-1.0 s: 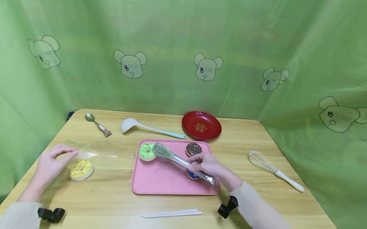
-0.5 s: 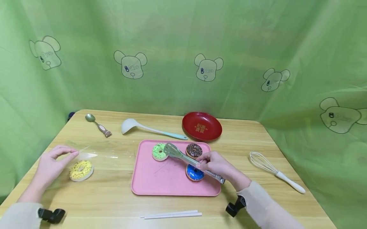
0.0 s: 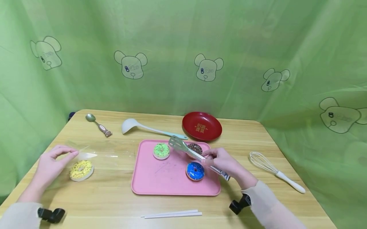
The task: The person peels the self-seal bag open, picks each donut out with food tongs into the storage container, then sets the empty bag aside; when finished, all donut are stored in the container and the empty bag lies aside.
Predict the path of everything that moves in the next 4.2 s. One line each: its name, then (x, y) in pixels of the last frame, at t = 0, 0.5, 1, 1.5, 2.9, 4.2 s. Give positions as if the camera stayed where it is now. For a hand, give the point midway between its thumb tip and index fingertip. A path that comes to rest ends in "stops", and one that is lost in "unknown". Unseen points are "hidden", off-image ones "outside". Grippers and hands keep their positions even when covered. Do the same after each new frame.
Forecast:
metal food tongs: (198, 156) (186, 156) (163, 161) (147, 165) (113, 172) (144, 168)
yellow frosted donut: (81, 170) (81, 170) (81, 170) (81, 170) (76, 172) (107, 161)
right hand: (211, 158) (200, 158) (175, 163) (159, 166) (129, 172) (160, 169)

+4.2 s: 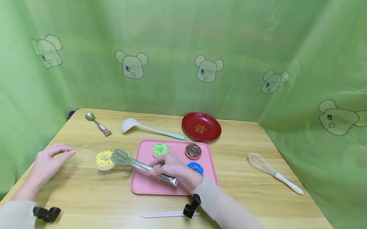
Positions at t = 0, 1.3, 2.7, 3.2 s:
metal food tongs: (143, 167) (188, 184) (233, 167) (242, 166)
yellow frosted donut: (106, 160) (151, 174) stops
right hand: (159, 169) (203, 183) (246, 169) (254, 170)

